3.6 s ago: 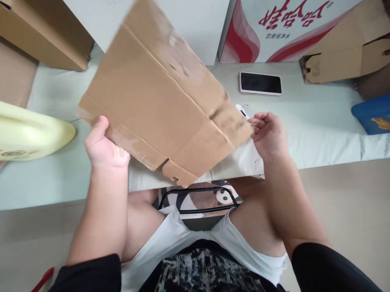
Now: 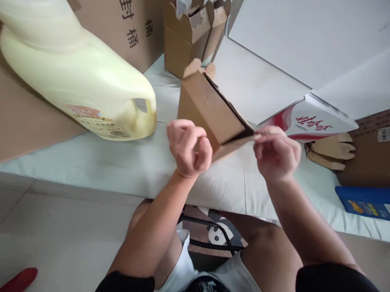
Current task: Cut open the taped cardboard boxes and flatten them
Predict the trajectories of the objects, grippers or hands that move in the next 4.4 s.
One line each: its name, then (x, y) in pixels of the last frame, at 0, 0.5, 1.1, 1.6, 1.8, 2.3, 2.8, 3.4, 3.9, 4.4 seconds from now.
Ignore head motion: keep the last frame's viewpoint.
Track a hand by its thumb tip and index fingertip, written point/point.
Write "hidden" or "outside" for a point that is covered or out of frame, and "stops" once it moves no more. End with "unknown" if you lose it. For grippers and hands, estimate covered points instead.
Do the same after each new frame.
white utility knife: (288, 173) (288, 173) (288, 173) (288, 173) (288, 173) (288, 173) (288, 173) (288, 173) (274, 167) hidden
brown cardboard box with tape patch: (213, 114) (198, 162) (203, 153) (213, 152) (211, 154) (199, 140) (233, 132) (207, 152) (211, 169) (225, 184)
left hand: (205, 137)/(209, 141) (236, 131)/(240, 120) (245, 127)/(216, 125) (238, 136)/(228, 120) (236, 136)/(238, 132) (211, 123)/(217, 117) (243, 146)/(234, 158) (256, 161)/(257, 147) (260, 178)/(269, 164) (267, 189)/(274, 173)
right hand: (271, 137)/(255, 143) (287, 195)/(281, 206) (279, 196)/(285, 195) (267, 180)/(298, 161) (266, 186)/(266, 175) (273, 169)/(253, 158) (290, 183)/(302, 160) (283, 181)/(268, 171) (273, 170)/(269, 166) unknown

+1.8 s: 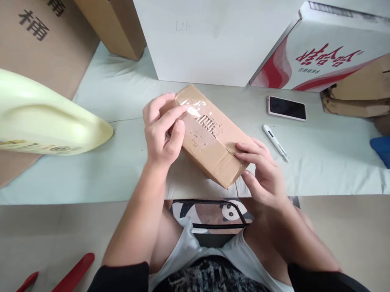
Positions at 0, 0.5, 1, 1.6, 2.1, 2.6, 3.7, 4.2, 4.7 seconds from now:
white utility knife: (275, 143) (275, 143) (275, 143) (275, 143) (269, 138) hidden (284, 186) (284, 187) (282, 188)
brown cardboard box with tape patch: (208, 136) (193, 124) (227, 105) (204, 135) (212, 151) (229, 164) (227, 161) stops
left hand: (184, 119)/(186, 112) (151, 111)/(161, 99) (207, 127)/(208, 142) (214, 146)/(220, 124) (221, 167)/(236, 144) (231, 180)/(245, 155) (231, 174)/(244, 157) stops
right hand: (239, 172)/(233, 161) (253, 146)/(233, 136) (268, 163)/(283, 129) (259, 163)/(241, 153) (268, 142)/(265, 137) unknown

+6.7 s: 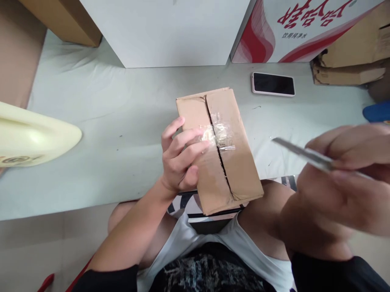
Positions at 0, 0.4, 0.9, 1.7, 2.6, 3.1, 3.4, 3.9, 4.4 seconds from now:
white utility knife: (323, 162) (249, 124) (255, 120) stops
brown cardboard box with tape patch: (219, 151) (212, 140) (191, 100) (186, 92) (197, 107) (193, 131) (189, 135) (171, 112) (181, 86)
left hand: (196, 168)/(211, 149) (184, 164)/(197, 143) (165, 143)/(168, 119) (189, 137)/(173, 130) (161, 128)/(157, 126) unknown
right hand: (268, 168)/(268, 158) (248, 131)/(246, 121) (232, 142)/(222, 122) (235, 126)/(242, 118) (258, 122)/(251, 112) (260, 126)/(251, 119) (262, 126)/(249, 119) (233, 136)/(240, 115) (260, 131)/(248, 127)

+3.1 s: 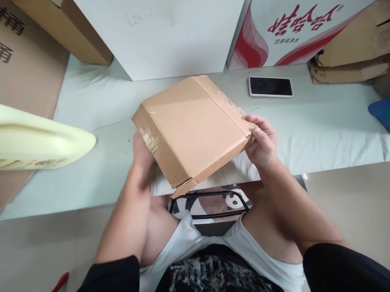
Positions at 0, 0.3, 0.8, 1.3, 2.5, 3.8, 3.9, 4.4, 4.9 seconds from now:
brown cardboard box with tape patch: (192, 134) (188, 138) (171, 118) (178, 95) (375, 26) hidden hidden hidden hidden
brown cardboard box with torn flaps: (74, 31) (74, 31) (74, 31) (74, 31) hidden (38, 17) (33, 14) outside (184, 152)
right hand: (252, 127)/(246, 120) (255, 126)/(244, 120) (230, 137)/(236, 117) (252, 132)/(243, 128) unknown

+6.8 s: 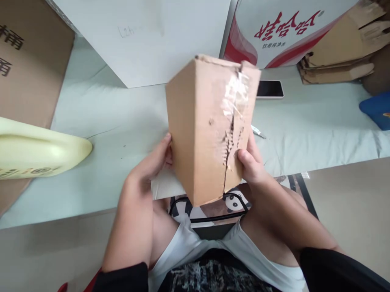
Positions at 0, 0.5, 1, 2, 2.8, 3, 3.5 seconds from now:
white utility knife: (257, 131) (257, 131) (244, 123) (274, 164) (239, 170) (239, 171) (235, 171)
brown cardboard box with torn flaps: (212, 130) (192, 146) (204, 168) (215, 175) (211, 174) stops
left hand: (173, 133)/(184, 148) (165, 138)/(159, 109) (181, 154)/(186, 131) (192, 160)/(199, 137) (189, 162)/(198, 140) stops
right hand: (238, 153)/(230, 116) (221, 158)/(209, 141) (244, 132)/(246, 122) (239, 154)/(235, 154) (212, 155)/(212, 149) (212, 156)/(211, 150) (214, 155)/(209, 153)

